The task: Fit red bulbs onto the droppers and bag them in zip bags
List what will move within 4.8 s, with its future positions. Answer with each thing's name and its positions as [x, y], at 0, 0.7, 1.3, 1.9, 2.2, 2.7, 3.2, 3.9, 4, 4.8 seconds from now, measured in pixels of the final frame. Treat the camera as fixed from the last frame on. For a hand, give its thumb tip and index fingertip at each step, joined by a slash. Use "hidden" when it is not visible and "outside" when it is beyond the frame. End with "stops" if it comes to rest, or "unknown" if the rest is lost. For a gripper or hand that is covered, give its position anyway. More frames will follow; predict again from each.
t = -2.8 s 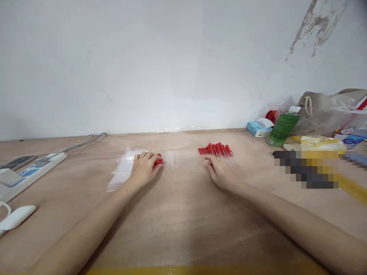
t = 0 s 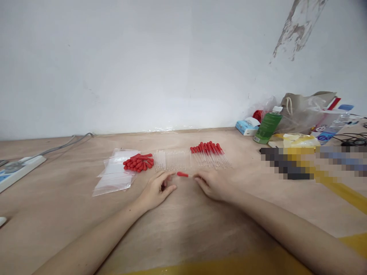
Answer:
red rubber bulb: [182, 174] [195, 149] hidden hidden hidden hidden hidden hidden hidden hidden
red rubber bulb: hidden hidden hidden hidden [148, 144] [172, 180] [175, 182] [175, 187] stops
clear glass dropper tube: hidden hidden [189, 151] [194, 170] [195, 170] [190, 176] [187, 180] [187, 184] stops
left hand: [175, 185]/[178, 175] [175, 185]/[178, 184] [176, 187]/[178, 184] [151, 155]/[151, 156] [151, 147]/[152, 146] [177, 183]/[170, 182] [178, 186]/[181, 183] [180, 188]/[182, 188] stops
right hand: [197, 178]/[194, 179] [195, 154]/[200, 158] [191, 156]/[193, 157] [203, 173]/[198, 172] [203, 173]/[199, 173] [198, 178]/[196, 179] [195, 182]/[192, 182] [195, 182]/[192, 184] [195, 183]/[192, 185] [190, 187]/[193, 192]

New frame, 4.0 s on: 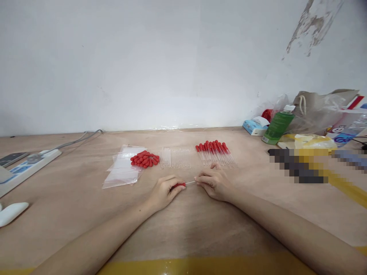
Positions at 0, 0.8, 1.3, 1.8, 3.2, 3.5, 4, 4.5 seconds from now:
red rubber bulb: [180, 185] [180, 184] [203, 142] hidden hidden hidden hidden hidden
clear glass dropper tube: [192, 183] [191, 184] [207, 151] hidden hidden hidden hidden hidden
clear glass dropper tube: hidden hidden hidden hidden [203, 162] [203, 162] [203, 165] [198, 171]
left hand: [184, 185]/[186, 187] [184, 186]/[186, 185] [179, 183]/[182, 180] [179, 184]/[181, 182] [160, 155]/[159, 158] [157, 155]/[158, 159] [176, 175]/[180, 176] [182, 178]/[185, 178]
right hand: [200, 181]/[196, 183] [195, 185]/[197, 189] [208, 149]/[211, 156] [199, 153]/[202, 157] [208, 169]/[204, 164] [208, 169]/[204, 164] [208, 169]/[204, 167] [204, 175]/[200, 174]

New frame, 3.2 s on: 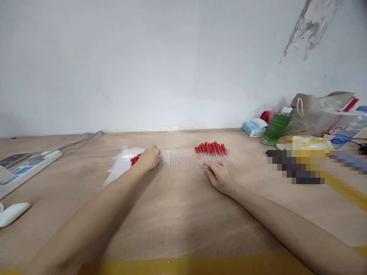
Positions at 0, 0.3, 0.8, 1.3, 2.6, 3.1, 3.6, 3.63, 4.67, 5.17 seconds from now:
red rubber bulb: hidden hidden [179, 175] [181, 177] [182, 187] [180, 184] [192, 147] [192, 147] [194, 150] [194, 150]
clear glass dropper tube: [202, 163] [202, 164] [202, 166] [197, 172] [192, 187] [190, 183] [196, 155] [196, 155] hidden hidden
clear glass dropper tube: hidden hidden hidden hidden hidden hidden hidden hidden [190, 153] [196, 176]
left hand: [160, 156]/[159, 159] [157, 156]/[158, 160] [176, 176]/[180, 177] [182, 179]/[184, 179] [187, 190]/[187, 189] [184, 185]/[183, 187] [180, 186]/[183, 176] [180, 186]/[183, 177] [176, 180]/[176, 180] [152, 153]/[152, 154]
right hand: [207, 170]/[203, 165] [207, 170]/[203, 166] [207, 170]/[203, 168] [203, 176]/[199, 175] [194, 187]/[193, 190] [195, 186]/[195, 187] [197, 152]/[200, 161] [197, 152]/[200, 160] [192, 157]/[194, 158] [207, 176]/[199, 174]

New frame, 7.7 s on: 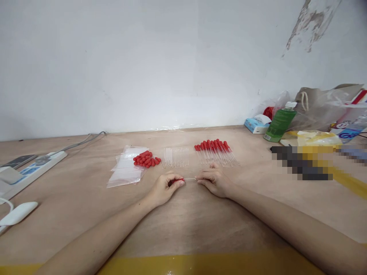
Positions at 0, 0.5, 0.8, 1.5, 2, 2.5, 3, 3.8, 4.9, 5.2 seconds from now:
red rubber bulb: [179, 180] [178, 186] [178, 188] [182, 187] [198, 142] hidden hidden hidden hidden hidden
clear glass dropper tube: [191, 180] [191, 184] [191, 186] [192, 185] [201, 151] hidden hidden hidden hidden hidden
clear glass dropper tube: hidden hidden hidden hidden hidden hidden hidden [201, 173] [197, 176] [195, 179]
left hand: [184, 182]/[184, 183] [185, 187]/[185, 190] [186, 189]/[185, 191] [186, 190]/[189, 187] [182, 183]/[184, 182] [182, 183]/[184, 181] [182, 183]/[184, 181] [159, 157]/[158, 162] [186, 179]/[184, 180] [188, 183]/[187, 180]
right hand: [199, 180]/[197, 182] [199, 182]/[197, 186] [197, 184]/[198, 190] [196, 185]/[200, 193] [204, 151]/[205, 156] [195, 154]/[198, 158] [186, 155]/[190, 156] [207, 177]/[203, 176] [205, 179]/[200, 179] [202, 182]/[197, 181]

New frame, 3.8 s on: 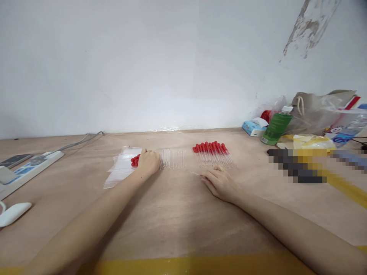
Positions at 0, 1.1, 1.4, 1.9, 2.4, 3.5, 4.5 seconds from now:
red rubber bulb: hidden [179, 179] [181, 181] [181, 188] [182, 192] [192, 147] [190, 150]
clear glass dropper tube: [199, 175] [195, 178] [193, 181] [192, 186] [191, 190] [194, 155] hidden
left hand: [158, 159]/[156, 163] [184, 181]/[182, 182] [186, 185]/[185, 182] [187, 191]/[189, 191] [188, 193]/[189, 193] [176, 185]/[180, 181] [174, 180]/[177, 178]
right hand: [204, 179]/[201, 178] [202, 181]/[198, 181] [200, 185]/[194, 183] [199, 185]/[193, 185] [194, 189]/[196, 195] [195, 153]/[194, 152] [187, 155]/[189, 158]

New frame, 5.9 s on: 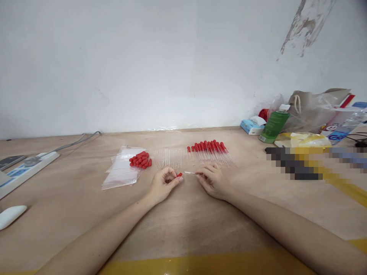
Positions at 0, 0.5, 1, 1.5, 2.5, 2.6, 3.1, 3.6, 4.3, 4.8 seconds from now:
red rubber bulb: [179, 176] [178, 179] [177, 188] [177, 190] [193, 148] [193, 149] hidden hidden hidden hidden
clear glass dropper tube: [192, 173] [189, 179] [189, 185] [187, 189] [195, 156] [195, 157] hidden hidden hidden hidden
red rubber bulb: hidden hidden hidden hidden hidden hidden hidden hidden [145, 156] [174, 170]
clear glass dropper tube: hidden hidden hidden hidden hidden hidden hidden [194, 158] [201, 165] [198, 167]
left hand: [182, 179]/[176, 179] [182, 182]/[184, 181] [183, 189]/[184, 191] [183, 192]/[183, 192] [177, 187]/[179, 182] [177, 187]/[179, 182] [177, 187]/[179, 182] [165, 170]/[164, 171] [148, 160]/[147, 161] [173, 173]/[174, 169]
right hand: [199, 176]/[196, 175] [198, 181]/[193, 182] [197, 184]/[193, 185] [191, 187]/[195, 194] [195, 151]/[198, 155] [194, 152]/[199, 155] [188, 156]/[190, 156] [198, 161]/[197, 161] [208, 171]/[204, 168] [207, 171]/[202, 169]

